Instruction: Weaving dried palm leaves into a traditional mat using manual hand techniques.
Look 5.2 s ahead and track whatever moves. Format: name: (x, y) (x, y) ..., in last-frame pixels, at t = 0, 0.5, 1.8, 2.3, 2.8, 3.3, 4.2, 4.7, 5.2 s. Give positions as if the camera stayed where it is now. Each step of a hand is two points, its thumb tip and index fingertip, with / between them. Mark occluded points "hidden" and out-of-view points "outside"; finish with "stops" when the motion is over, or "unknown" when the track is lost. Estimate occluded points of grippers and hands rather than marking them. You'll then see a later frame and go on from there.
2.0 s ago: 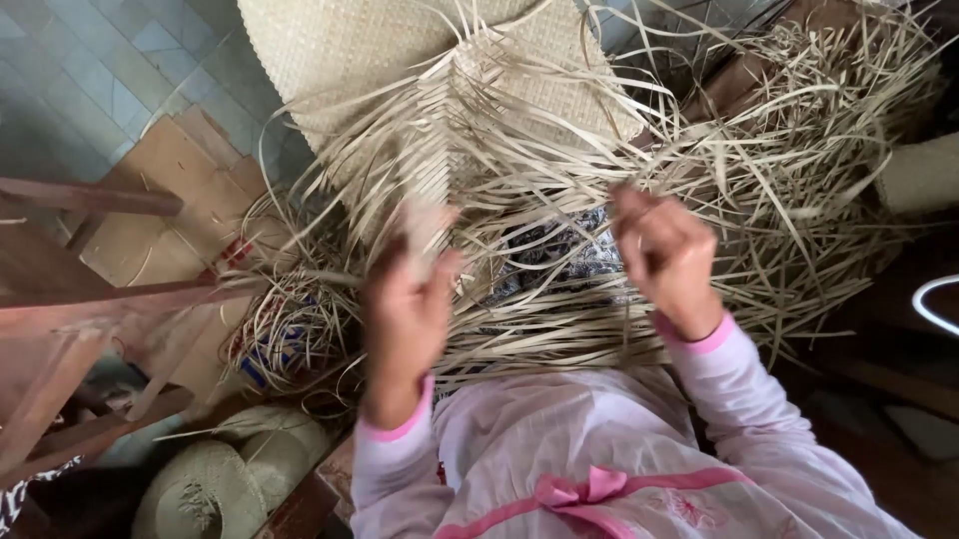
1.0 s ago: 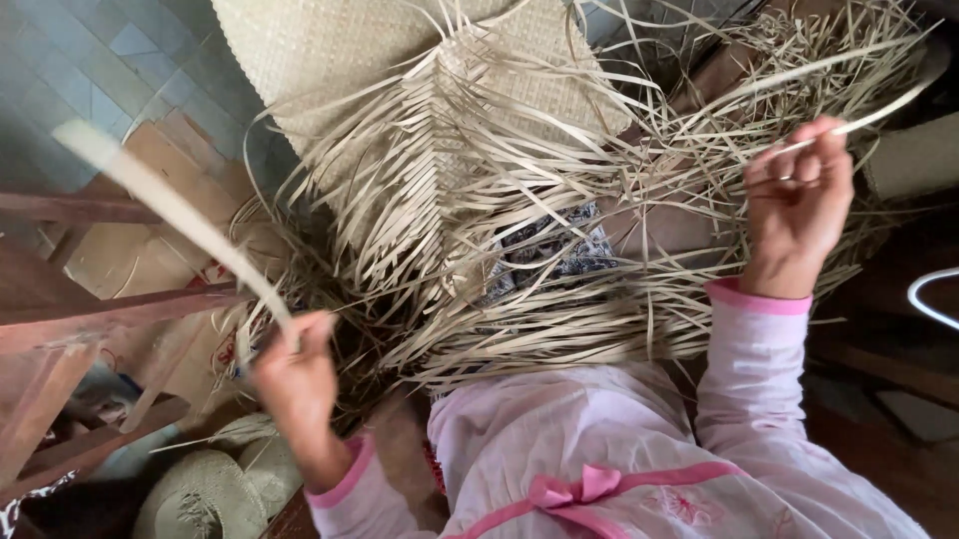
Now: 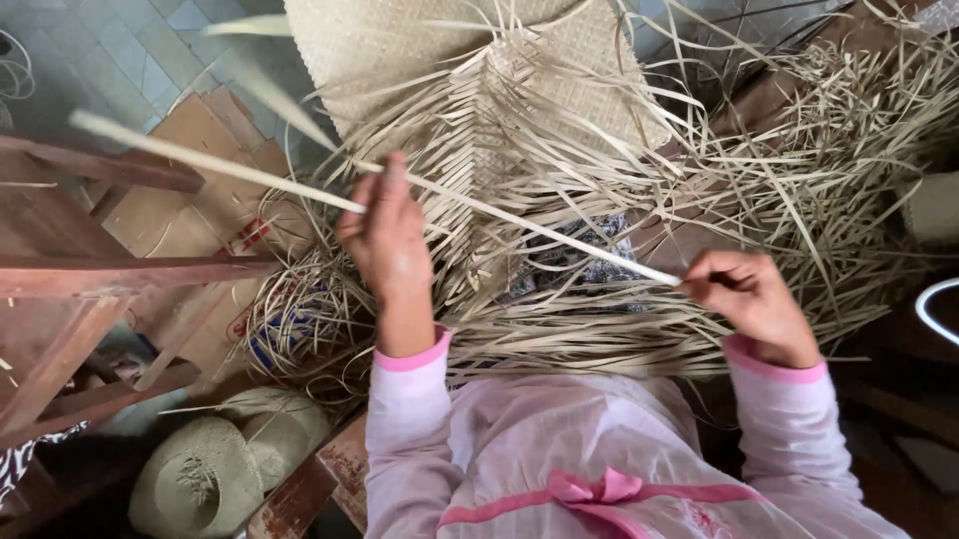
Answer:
long dried palm strip: (517, 222) (300, 134) (510, 227) (460, 229) (515, 201) (507, 200) (508, 184) (507, 193) (553, 143)
dried palm strip: (225, 165) (301, 173) hidden hidden hidden hidden hidden hidden hidden
left hand: (388, 160)/(398, 162) (441, 187)/(447, 202) (446, 245)/(465, 221) (308, 248)/(341, 246) (496, 223)/(504, 209) (484, 216)/(500, 212) (466, 180)/(475, 186) (489, 190)/(496, 159) (436, 161)/(441, 162)
right hand: (681, 287)/(680, 292) (661, 217)/(667, 185) (598, 224)/(589, 235) (607, 238)/(594, 239) (538, 210)/(532, 215) (506, 206)/(501, 204) (536, 177)/(525, 175) (543, 189)/(518, 203) (660, 147)/(659, 165)

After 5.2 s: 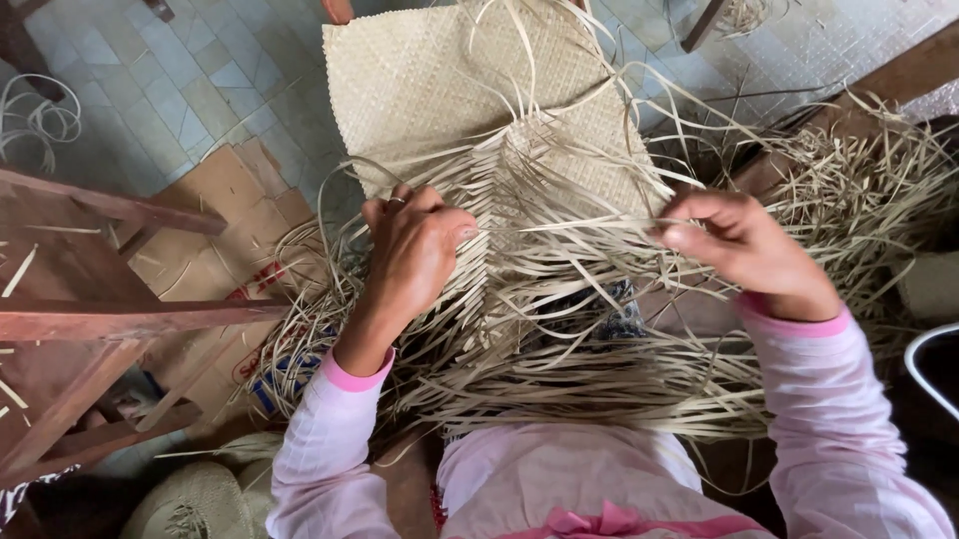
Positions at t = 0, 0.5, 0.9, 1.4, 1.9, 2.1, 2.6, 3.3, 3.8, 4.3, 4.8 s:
woven palm mat: (491, 168) (491, 168) (491, 168) (491, 168) (491, 168) (491, 157) (488, 158) (499, 180) (491, 164) (498, 160) (505, 193)
long dried palm strip: (569, 226) (527, 119) (528, 151) (521, 133) (534, 127) (534, 114) (529, 117) (535, 125) (533, 122) (531, 117) (537, 177)
left hand: (460, 235)/(465, 236) (450, 177)/(453, 179) (503, 165)/(510, 164) (489, 147)/(502, 142) (517, 130)/(524, 131) (511, 121)/(519, 121) (477, 141)/(495, 137) (496, 131)/(505, 139) unknown
right hand: (668, 237)/(667, 251) (800, 122)/(814, 77) (551, 143)/(542, 147) (550, 133)/(542, 131) (550, 130)/(541, 123) (552, 110)/(546, 106) (546, 163)/(534, 152) (510, 303)/(487, 302) (496, 287)/(490, 287) (487, 332)/(477, 323) (621, 375)/(612, 351)

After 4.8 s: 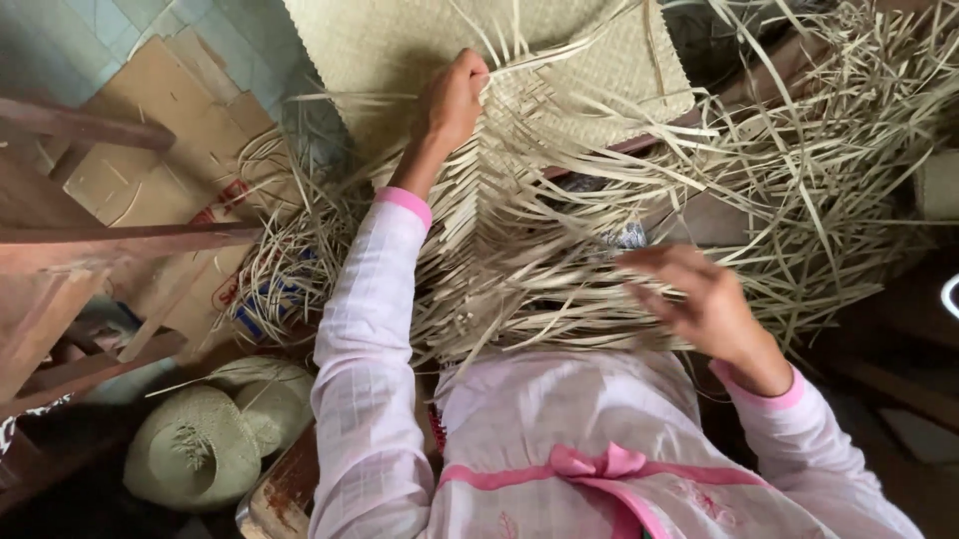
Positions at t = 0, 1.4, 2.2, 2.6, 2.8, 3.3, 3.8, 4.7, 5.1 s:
woven palm mat: (491, 90) (480, 65) (473, 30) (475, 35) (473, 34) (474, 28) (472, 29) (472, 35) (472, 39)
long dried palm strip: (532, 61) (530, 60) (519, 53) (516, 52) (512, 53) (510, 57) (501, 58) (512, 54) (517, 55)
left hand: (469, 82)/(480, 86) (479, 76)/(483, 74) (496, 63)/(499, 63) (489, 58)/(500, 55) (488, 62)/(500, 55) (495, 65)/(499, 57) (486, 65)/(492, 57) (487, 68)/(494, 65) (491, 75)/(496, 72)
right hand: (630, 291)/(622, 265) (570, 329)/(550, 292) (527, 44)/(538, 54) (539, 46)/(530, 49) (532, 48)/(525, 52) (516, 55)/(523, 61) (499, 53)/(519, 62) (524, 55)/(530, 45) (537, 45)/(534, 40)

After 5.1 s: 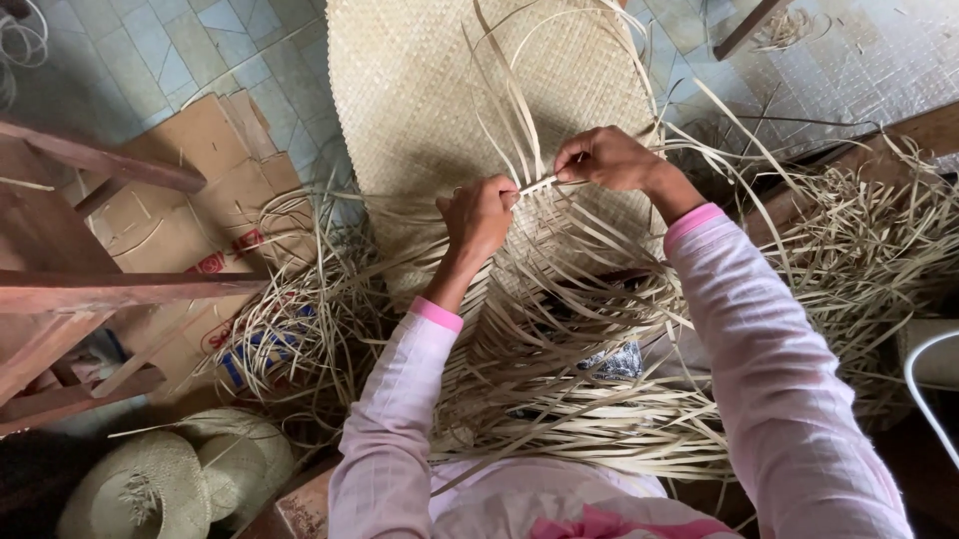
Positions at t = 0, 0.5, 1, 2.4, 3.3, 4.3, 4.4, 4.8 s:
right hand: (556, 181)/(554, 175) (552, 186)/(550, 184) (551, 185)/(547, 182) (530, 221)/(532, 218) (534, 209)/(529, 199) (532, 215)/(533, 220) (531, 221)/(534, 222) (526, 179)/(527, 190)

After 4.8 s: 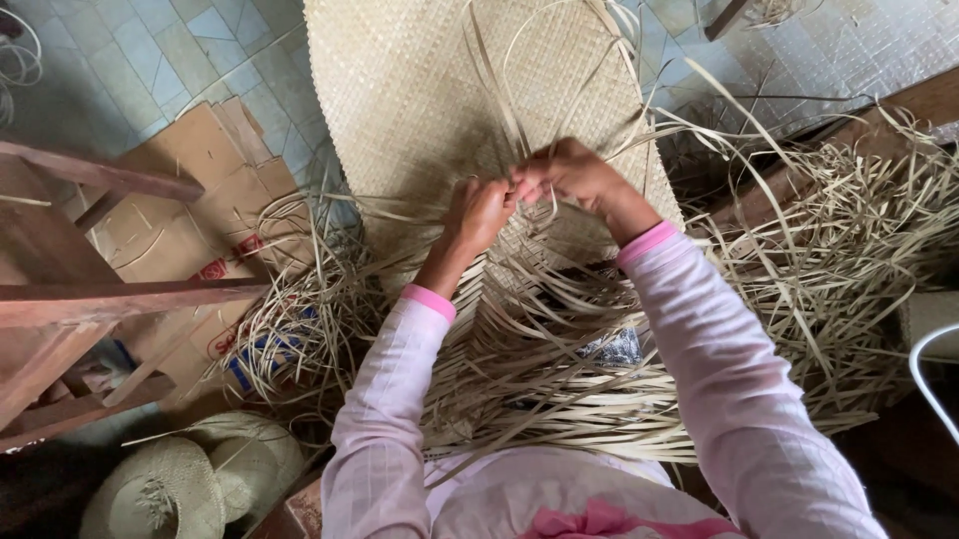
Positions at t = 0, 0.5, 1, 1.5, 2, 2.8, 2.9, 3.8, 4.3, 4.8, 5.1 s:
left hand: (507, 195)/(501, 205) (501, 194)/(496, 198) (505, 194)/(504, 198) (516, 195)/(517, 196) (518, 191)/(509, 197) (519, 193)/(520, 196) (516, 192)/(517, 195) (526, 191)/(526, 194) (534, 193)/(524, 201) (532, 186)/(521, 190) (533, 185)/(532, 182)
right hand: (508, 172)/(510, 183) (532, 188)/(494, 94) (505, 177)/(508, 172) (522, 219)/(530, 219) (567, 149)/(572, 137) (533, 218)/(531, 215) (532, 215)/(528, 213) (530, 178)/(537, 176) (538, 218)/(555, 215) (578, 175)/(568, 160) (539, 207)/(565, 232)

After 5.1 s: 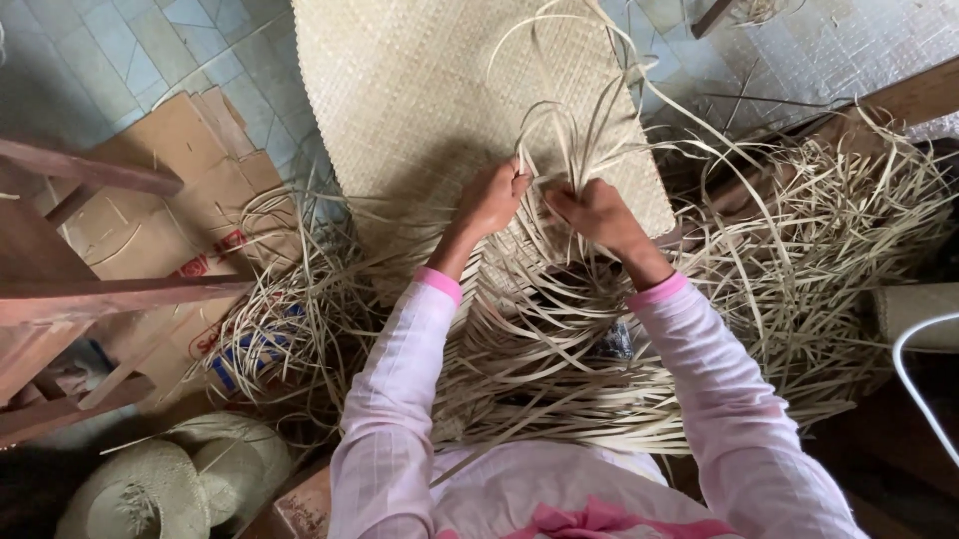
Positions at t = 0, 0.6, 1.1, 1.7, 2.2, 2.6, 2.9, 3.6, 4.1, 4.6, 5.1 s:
left hand: (528, 180)/(527, 177) (528, 186)/(527, 195) (530, 189)/(525, 191) (533, 187)/(523, 196) (531, 186)/(529, 192) (540, 186)/(525, 192) (533, 190)/(522, 200) (534, 187)/(525, 196) (534, 188)/(528, 191) (530, 181)/(523, 189) (524, 179)/(516, 182)
right hand: (535, 203)/(560, 228) (541, 218)/(537, 219) (532, 148)/(552, 168) (536, 180)/(543, 177) (546, 193)/(546, 188) (547, 215)/(550, 208) (562, 169)/(570, 146) (534, 204)/(543, 210) (529, 141)/(550, 167) (617, 147)/(706, 62) (536, 193)/(532, 173)

